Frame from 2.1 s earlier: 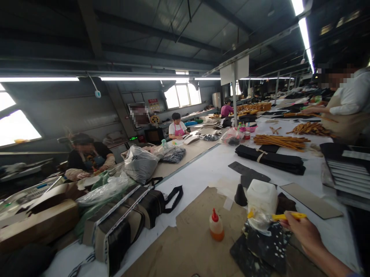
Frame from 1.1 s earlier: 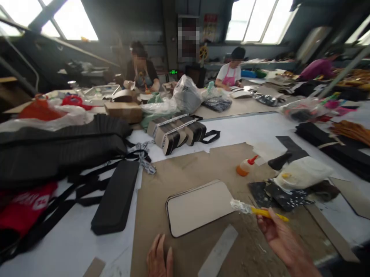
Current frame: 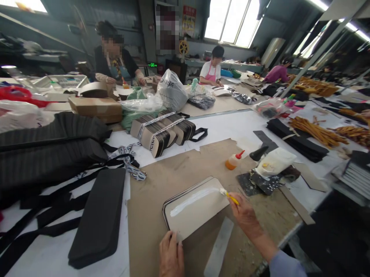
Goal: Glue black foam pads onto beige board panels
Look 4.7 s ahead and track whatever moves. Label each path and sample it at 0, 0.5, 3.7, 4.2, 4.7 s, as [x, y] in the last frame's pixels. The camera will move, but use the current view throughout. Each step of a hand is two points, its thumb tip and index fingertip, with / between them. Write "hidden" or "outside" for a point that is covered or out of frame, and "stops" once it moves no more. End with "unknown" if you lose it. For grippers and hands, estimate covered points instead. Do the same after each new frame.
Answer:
yellow-handled glue brush: [230, 197] [196, 230] [194, 215] [185, 222] [202, 261]
black foam pad: [100, 212] [100, 212] hidden hidden outside
left hand: [178, 243]/[177, 233] [164, 238]/[165, 232] unknown
right hand: [229, 199]/[226, 196] [202, 231]/[197, 226] [196, 207]/[189, 208] [186, 220]/[182, 221] outside/[184, 255]

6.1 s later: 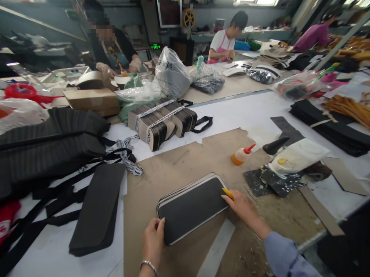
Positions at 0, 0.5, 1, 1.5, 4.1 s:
yellow-handled glue brush: [229, 194] [228, 191] [228, 190] [228, 189] [283, 271]
beige board panel: [194, 209] [194, 209] [194, 209] [194, 209] [191, 243]
black foam pad: [194, 209] [194, 208] [196, 206] [195, 208] [191, 244]
left hand: [165, 217]/[163, 227] [165, 216]/[165, 225] [164, 216]/[164, 226] [165, 217]/[164, 225] [131, 248]/[152, 231]
right hand: [224, 195]/[228, 198] [226, 193]/[227, 197] [226, 192]/[229, 196] [226, 192]/[228, 196] outside/[231, 255]

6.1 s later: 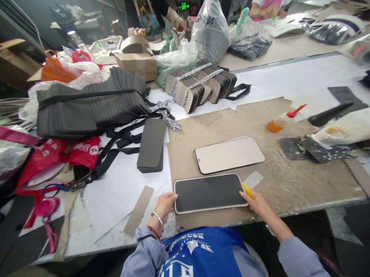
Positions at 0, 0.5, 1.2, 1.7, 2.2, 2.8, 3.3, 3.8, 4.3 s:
yellow-handled glue brush: [248, 192] [250, 191] [252, 192] [252, 193] [252, 192] [234, 151] [242, 146] [252, 158] [220, 166]
left hand: [179, 194]/[177, 199] [181, 196]/[178, 200] [182, 197]/[178, 202] [181, 197]/[177, 203] [178, 198]/[177, 203] [202, 177]/[205, 172] [201, 174]/[208, 171] [202, 172]/[207, 170] [202, 172]/[204, 169]
right hand: [242, 192]/[245, 199] [243, 192]/[246, 198] [245, 194]/[247, 199] [245, 194]/[249, 200] [243, 194]/[248, 199] [242, 140]/[233, 145] [242, 143]/[241, 146] [246, 158]/[243, 157] [221, 166]/[218, 165]

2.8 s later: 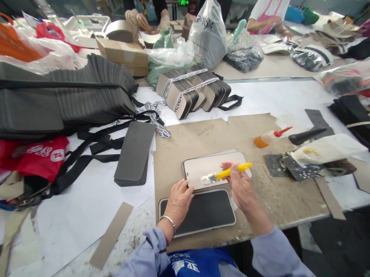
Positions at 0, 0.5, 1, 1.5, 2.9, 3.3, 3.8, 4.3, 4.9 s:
yellow-handled glue brush: [226, 173] [232, 164] [241, 179] [210, 187] [208, 173] [215, 175] [250, 162] [239, 184] [222, 180]
right hand: [235, 164]/[224, 165] [233, 161]/[231, 163] [236, 179]/[233, 175] [211, 187]/[207, 186] [205, 174]/[201, 172] [217, 177]/[213, 175] [249, 164]/[245, 163] [239, 187]/[235, 183] [219, 179]/[218, 177]

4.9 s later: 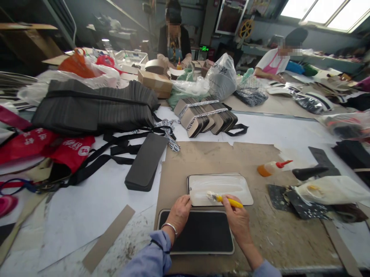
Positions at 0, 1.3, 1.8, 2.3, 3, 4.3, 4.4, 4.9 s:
yellow-handled glue brush: [224, 199] hidden [201, 186] [179, 222] [273, 254] [247, 183] stops
black foam pad: [147, 160] [147, 160] [142, 157] [157, 210] [223, 245] [220, 191] stops
left hand: [188, 204]/[193, 201] [147, 176]/[148, 174] [136, 174]/[142, 172] [147, 206]/[135, 186] [195, 211]/[191, 213] [196, 184]/[193, 191] stops

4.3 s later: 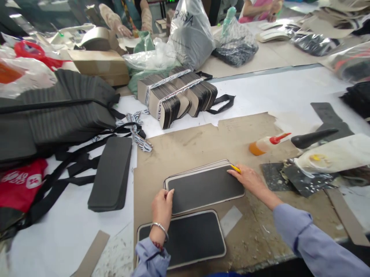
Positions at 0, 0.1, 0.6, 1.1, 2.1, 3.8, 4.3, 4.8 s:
yellow-handled glue brush: [237, 169] [237, 169] [235, 169] [239, 169] [237, 169] [235, 170] [248, 179] [251, 177]
black foam pad: [204, 189] [205, 187] [203, 188] [201, 190] [206, 187] [204, 190] [206, 194] [199, 199]
left hand: [172, 190]/[170, 200] [172, 190]/[170, 199] [171, 190]/[169, 199] [172, 190]/[171, 198] [169, 196]/[169, 193] [267, 225]/[272, 211] unknown
right hand: [230, 171]/[236, 174] [230, 171]/[236, 174] [229, 171]/[235, 174] [233, 172]/[237, 173] [233, 171]/[240, 175] [233, 172]/[233, 173] [233, 180]/[238, 185] unknown

